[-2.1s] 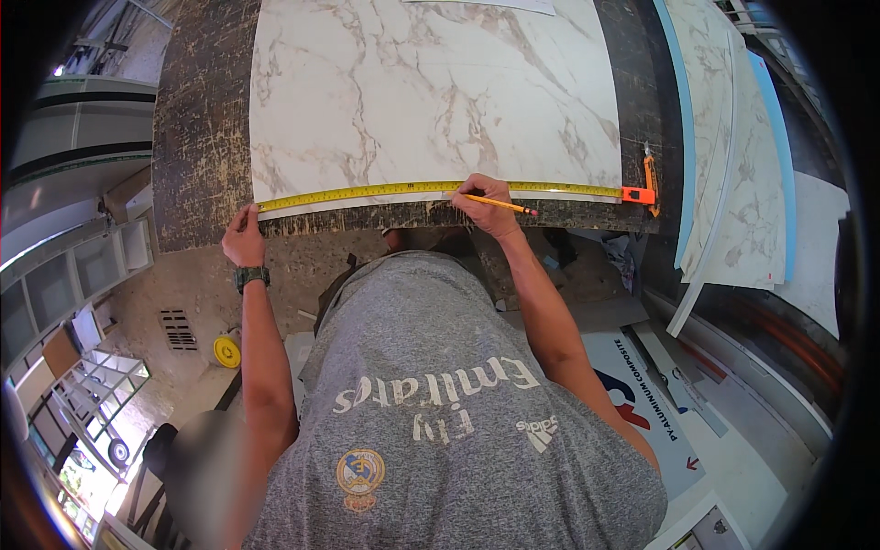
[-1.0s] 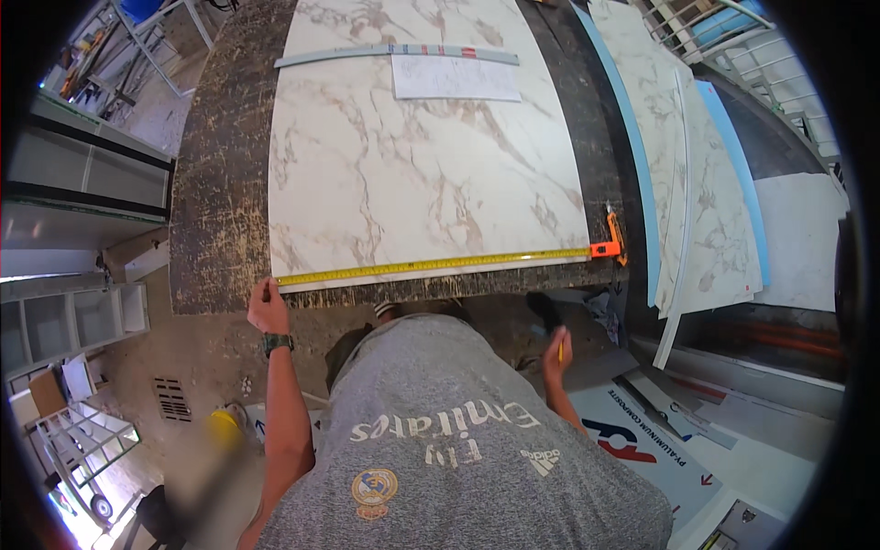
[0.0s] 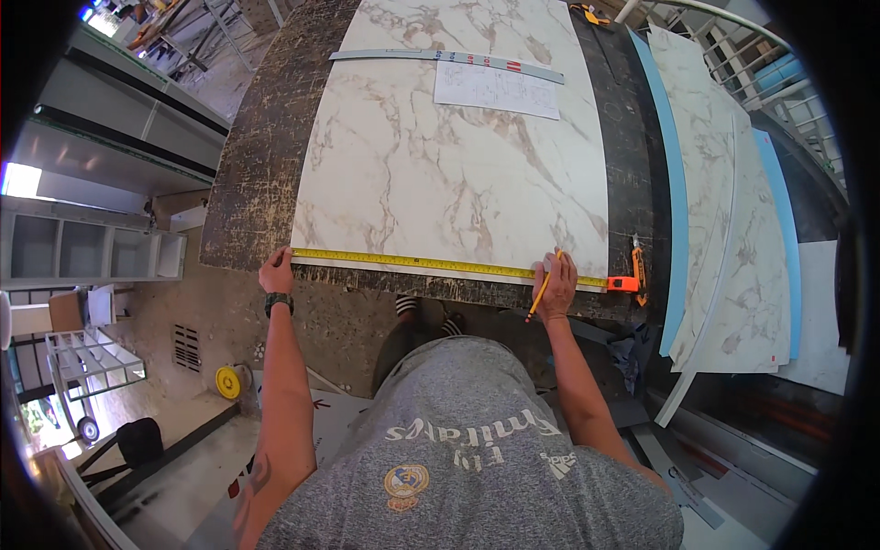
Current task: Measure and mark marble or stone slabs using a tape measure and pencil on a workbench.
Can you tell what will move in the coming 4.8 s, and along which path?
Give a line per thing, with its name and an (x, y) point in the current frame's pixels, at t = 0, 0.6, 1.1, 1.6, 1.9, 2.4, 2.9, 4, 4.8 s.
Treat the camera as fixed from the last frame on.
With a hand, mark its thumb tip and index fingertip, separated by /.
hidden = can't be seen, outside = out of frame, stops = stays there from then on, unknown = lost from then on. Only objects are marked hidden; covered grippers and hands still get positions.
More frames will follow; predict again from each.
yellow-orange pencil: (542, 289) (536, 284) (535, 284) (537, 283) (536, 285) (535, 283) (632, 292) hidden (615, 291)
right hand: (541, 266)/(548, 255) (535, 263)/(545, 252) (536, 263)/(545, 253) (536, 262)/(545, 251) (536, 263)/(546, 252) (536, 262)/(545, 252) (632, 273)/(640, 269) unknown

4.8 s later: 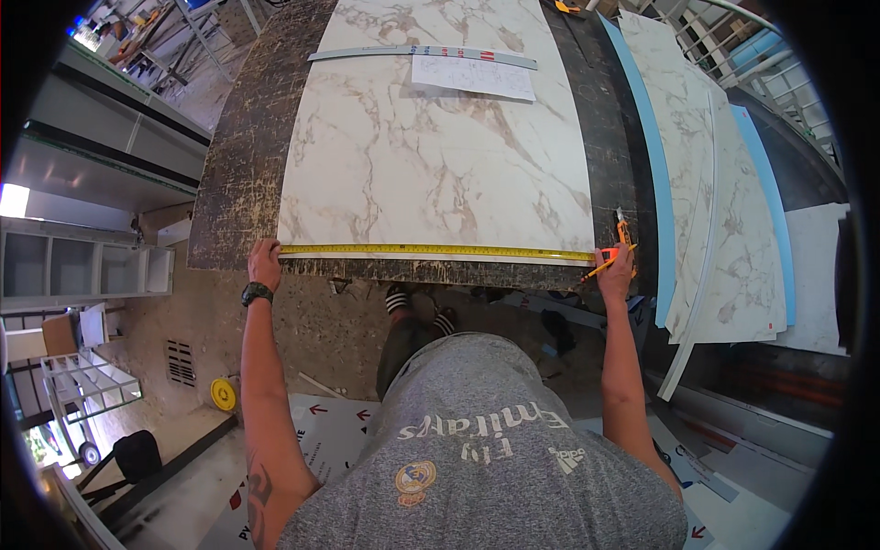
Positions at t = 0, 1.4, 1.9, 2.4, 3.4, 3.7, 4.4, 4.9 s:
orange tape measure with yellow blade: (609, 256) (592, 163) (576, 152) (595, 153) (591, 145) (601, 163) stops
yellow-orange pencil: (605, 265) (608, 188) (588, 175) (599, 176) (603, 168) (553, 166) (472, 154) (471, 155)
left hand: (275, 249)/(277, 244) (287, 161)/(288, 160) stops
right hand: (599, 252)/(616, 246) (595, 177)/(611, 173) (577, 165)/(593, 160) (589, 166)/(604, 161) (596, 152)/(609, 149) (522, 146)/(511, 151) (441, 154)/(443, 152) (440, 154)/(445, 155)

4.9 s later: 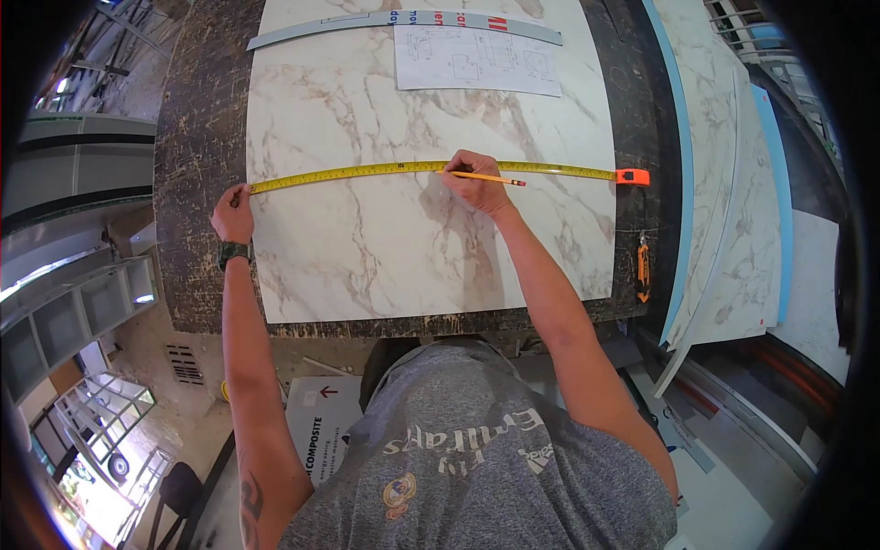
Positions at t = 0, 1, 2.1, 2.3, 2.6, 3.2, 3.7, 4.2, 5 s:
yellow-orange pencil: (484, 177) hidden (509, 181) (514, 205) (536, 221) (530, 222) (528, 217) stops

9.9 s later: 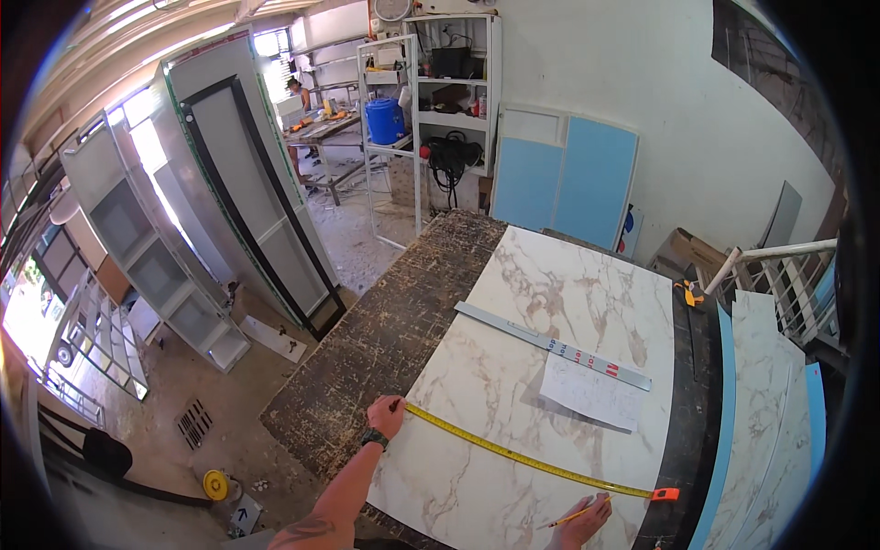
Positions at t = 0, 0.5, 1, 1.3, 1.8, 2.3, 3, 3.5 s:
yellow-orange pencil: (575, 514) (574, 516) (573, 513) (572, 515) (568, 514) (591, 523) (660, 497) (672, 491)
right hand: (586, 502)/(598, 495) (588, 501)/(601, 494) (585, 499)/(597, 491) (586, 501)/(597, 494) (579, 502)/(592, 493) (600, 499)/(608, 489) (665, 471)/(675, 468) (663, 474)/(669, 477)

